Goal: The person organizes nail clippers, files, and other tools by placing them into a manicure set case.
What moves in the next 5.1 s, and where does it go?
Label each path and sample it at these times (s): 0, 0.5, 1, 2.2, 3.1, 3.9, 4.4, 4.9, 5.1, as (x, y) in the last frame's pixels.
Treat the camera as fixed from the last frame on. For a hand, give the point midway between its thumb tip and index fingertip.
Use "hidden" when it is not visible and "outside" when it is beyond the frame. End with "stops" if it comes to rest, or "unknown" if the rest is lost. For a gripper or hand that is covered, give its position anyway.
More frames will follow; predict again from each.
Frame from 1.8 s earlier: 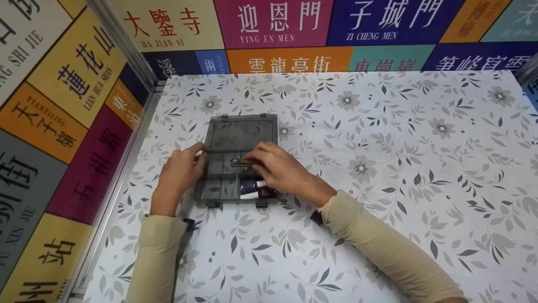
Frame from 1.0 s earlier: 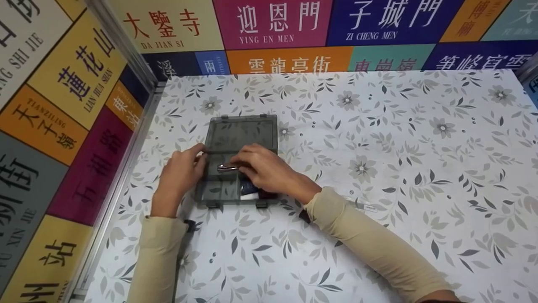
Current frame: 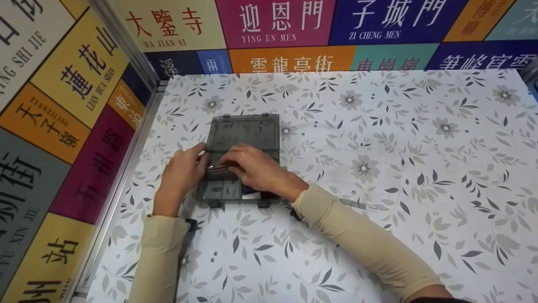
right hand: (231, 162) (236, 162) (244, 162) (282, 157) (310, 169) (336, 185) (348, 191) (352, 194) (353, 194)

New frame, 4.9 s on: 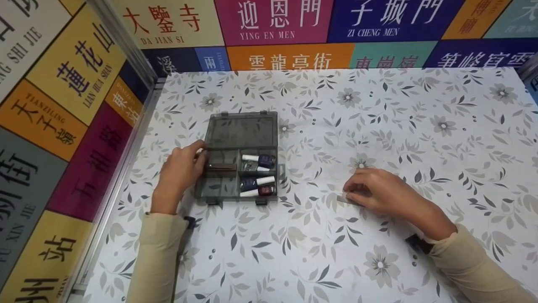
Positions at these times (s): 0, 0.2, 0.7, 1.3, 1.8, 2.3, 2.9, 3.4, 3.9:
small clear nail piece: hidden hidden hidden hidden hidden (319, 185) (294, 182) (280, 180) (257, 181)
right hand: (350, 192) (350, 192) (350, 192) (350, 191) (342, 187) (326, 184) (300, 180) (286, 177) (265, 179)

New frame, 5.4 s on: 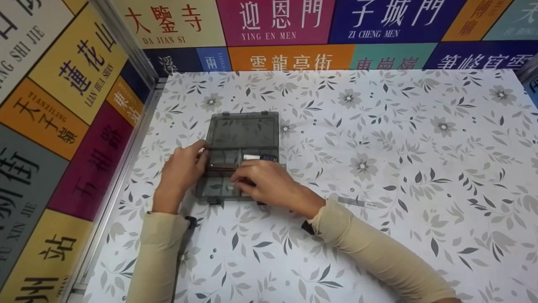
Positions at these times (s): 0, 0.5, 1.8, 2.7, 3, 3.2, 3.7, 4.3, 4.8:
right hand: (240, 180) (252, 181) (308, 179) (352, 178) (361, 185) (365, 188) (366, 193) stops

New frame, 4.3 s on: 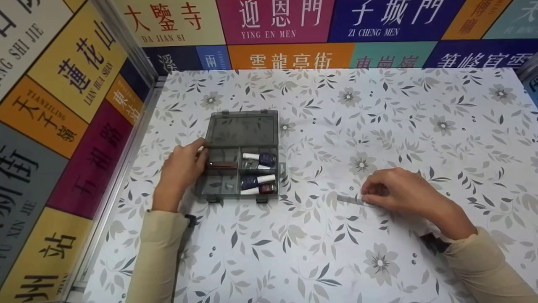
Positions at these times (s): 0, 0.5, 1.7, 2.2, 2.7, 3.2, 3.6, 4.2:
small clear nail piece: (362, 196) (362, 195) (341, 179) (320, 178) (301, 178) (282, 180) (274, 180) (249, 181)
right hand: (368, 195) (368, 193) (347, 178) (327, 176) (308, 176) (289, 178) (281, 177) (257, 178)

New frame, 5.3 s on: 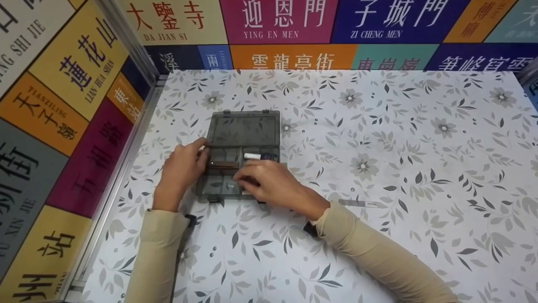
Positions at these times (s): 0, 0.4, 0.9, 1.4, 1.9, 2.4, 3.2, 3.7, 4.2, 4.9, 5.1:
slim metal nail file: (357, 203) (357, 203) hidden hidden hidden hidden (357, 203) (355, 203) (348, 197) (330, 185) (323, 184)
right hand: (242, 178) (247, 179) (272, 180) (293, 185) (316, 185) (336, 187) (362, 202) (360, 201) (356, 195) (335, 183) (328, 182)

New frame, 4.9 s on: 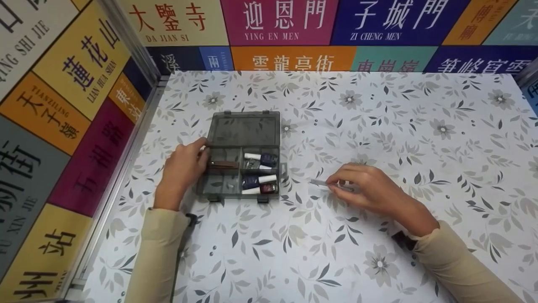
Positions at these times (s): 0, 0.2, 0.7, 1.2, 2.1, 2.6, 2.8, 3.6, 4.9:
slim metal nail file: (330, 185) (323, 184) (307, 178) (282, 176) (250, 175) (240, 177) (237, 178) (229, 181) (227, 183)
right hand: (334, 183) (327, 182) (311, 177) (288, 176) (256, 174) (246, 176) (243, 176) (236, 180) (236, 179)

